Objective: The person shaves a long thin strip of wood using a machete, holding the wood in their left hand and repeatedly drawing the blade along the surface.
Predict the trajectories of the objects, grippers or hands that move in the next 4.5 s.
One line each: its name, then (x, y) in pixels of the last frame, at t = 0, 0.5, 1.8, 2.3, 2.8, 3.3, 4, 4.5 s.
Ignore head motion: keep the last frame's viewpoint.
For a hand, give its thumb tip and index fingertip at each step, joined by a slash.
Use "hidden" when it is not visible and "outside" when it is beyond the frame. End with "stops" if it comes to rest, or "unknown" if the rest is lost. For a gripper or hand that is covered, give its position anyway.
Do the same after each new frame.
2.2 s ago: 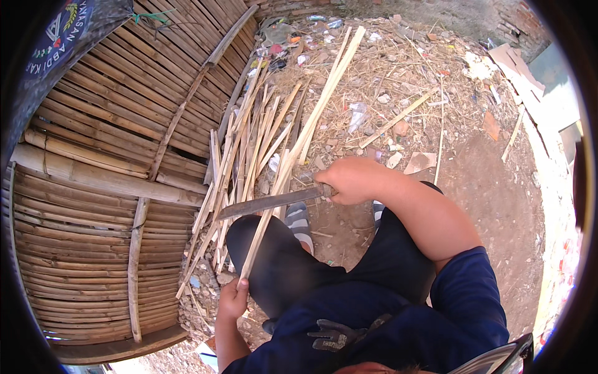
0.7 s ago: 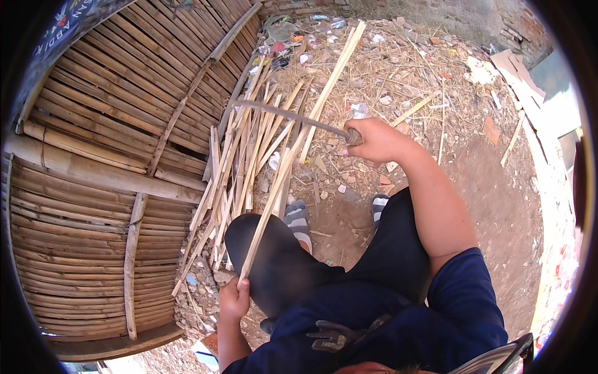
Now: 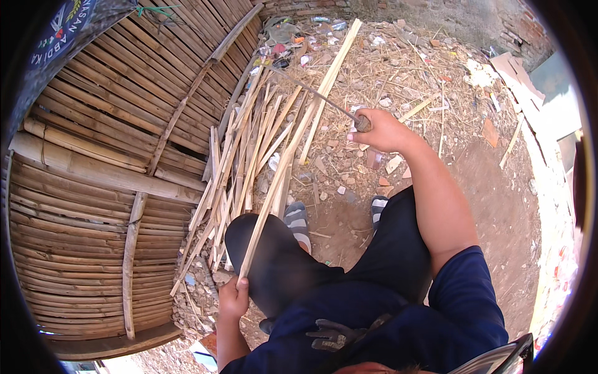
machete with wooden handle: (320, 96) (280, 171) (414, 69) (406, 74) (392, 77) (378, 80) (263, 215) (266, 202)
long thin bamboo strip: (292, 147) (289, 146) (348, 93) stops
long thin bamboo strip: hidden hidden hidden hidden (248, 165) (243, 178) (263, 186) (261, 174)
left hand: (245, 277)/(245, 287) (245, 279)/(243, 290) (228, 182)/(223, 182) (253, 237)/(244, 236) (242, 223)/(236, 222) (225, 232)/(235, 238) (234, 305)/(250, 313) (249, 298)/(241, 283)
right hand: (348, 145)/(353, 126) (335, 185)/(332, 168) (395, 94)/(403, 99) (387, 92)/(396, 97) (379, 94)/(387, 101) (365, 103)/(375, 107) (317, 207)/(311, 195) (321, 199)/(313, 186)

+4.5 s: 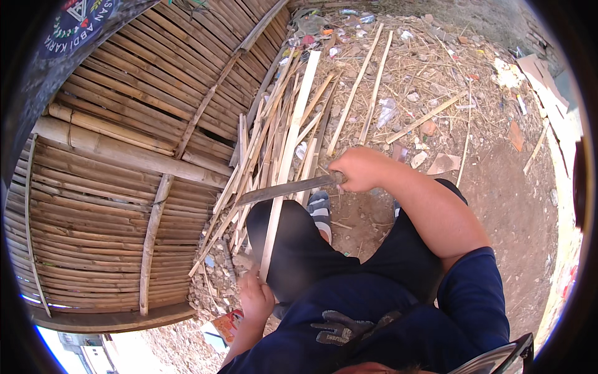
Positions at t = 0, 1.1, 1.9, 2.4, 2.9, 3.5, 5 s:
machete with wooden handle: (290, 188) (303, 146) (295, 195) (294, 209) (293, 212) (296, 205) (336, 90)
long thin bamboo strip: (287, 161) (301, 165) (309, 161) (312, 162) (312, 161) stops
left hand: (265, 281)/(258, 266) (265, 273)/(263, 279) (267, 273)/(265, 283) (265, 273)/(265, 282) (265, 271)/(266, 282) (266, 271)/(266, 282) (268, 269)/(265, 277)
right hand: (343, 188)/(337, 175) (354, 165)/(352, 153) (348, 194)/(347, 177) (345, 202)/(344, 184) (343, 210)/(341, 192) (348, 197)/(346, 177) (369, 130)/(380, 116)

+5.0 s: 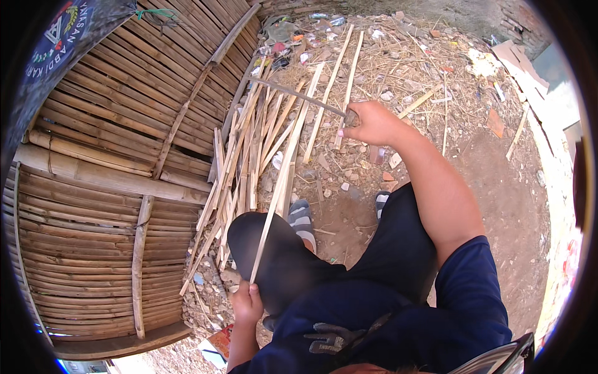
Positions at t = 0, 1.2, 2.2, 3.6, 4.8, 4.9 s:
machete with wooden handle: (305, 97) (291, 114) (283, 140) (296, 118) (284, 143) (272, 190)
right hand: (341, 136)/(352, 119) (338, 148)/(343, 133) (337, 164)/(336, 150) (346, 151)/(345, 129) (335, 167)/(334, 147) (328, 191)/(326, 170)

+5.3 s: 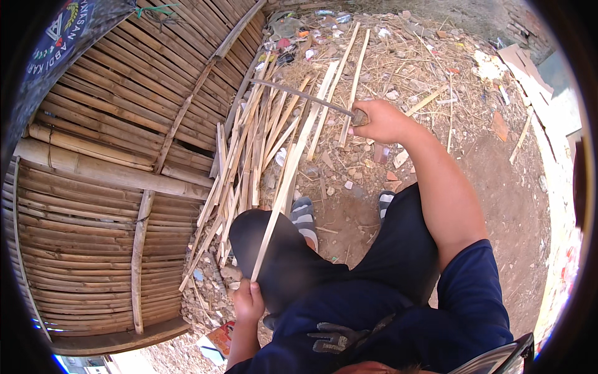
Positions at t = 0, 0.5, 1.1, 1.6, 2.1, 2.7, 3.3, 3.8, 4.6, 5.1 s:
machete with wooden handle: (310, 97) (299, 122) (294, 128) (270, 221) (283, 161) (285, 136) (303, 111) (324, 86) (294, 142) (311, 97)
right hand: (349, 136)/(352, 118) (347, 157)/(346, 135) (345, 160)/(345, 141) (327, 205)/(323, 188) (342, 172)/(340, 156) (344, 158)/(342, 142) (354, 146)/(353, 129) (360, 131)/(360, 113) (350, 163)/(347, 144) (351, 140)/(352, 123)

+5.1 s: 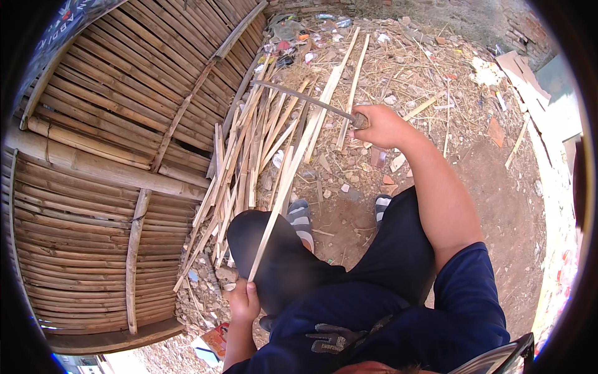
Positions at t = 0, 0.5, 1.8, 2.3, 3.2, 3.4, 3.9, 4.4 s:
machete with wooden handle: (312, 100) (289, 144) (290, 138) (272, 214) (312, 96) (279, 152) (312, 99) (301, 113)
right hand: (350, 143)/(352, 127) (342, 165)/(340, 147) (345, 161)/(347, 145) (330, 204)/(327, 188) (348, 136)/(351, 120) (334, 172)/(334, 155) (349, 139)/(353, 122) (345, 153)/(345, 134)

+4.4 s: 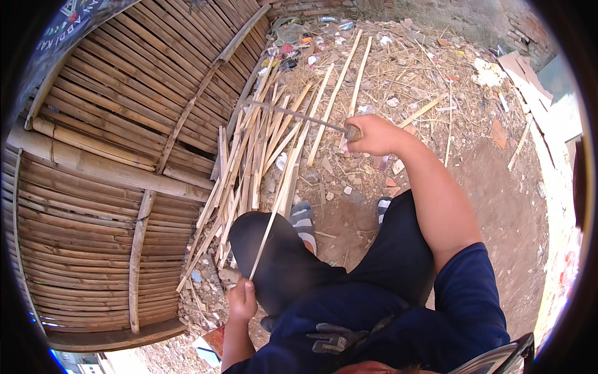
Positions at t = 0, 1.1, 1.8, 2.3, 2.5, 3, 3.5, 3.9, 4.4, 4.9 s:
machete with wooden handle: (303, 116) (275, 217) (278, 196) (282, 193) (282, 174) (279, 205) (294, 140) (309, 106) (277, 192) (278, 206)
long thin bamboo strip: (290, 169) (289, 168) (286, 163) (290, 168) (284, 164) (288, 167) (289, 165) (289, 170) (279, 162) (287, 167)
right hand: (346, 155)/(346, 136) (332, 202)/(327, 185) (338, 192)/(335, 173) (337, 194)/(335, 175) (339, 183)/(337, 164) (335, 199)/(329, 181) (344, 164)/(342, 146) (348, 147)/(349, 128) (335, 188)/(330, 170) (334, 198)/(327, 181)

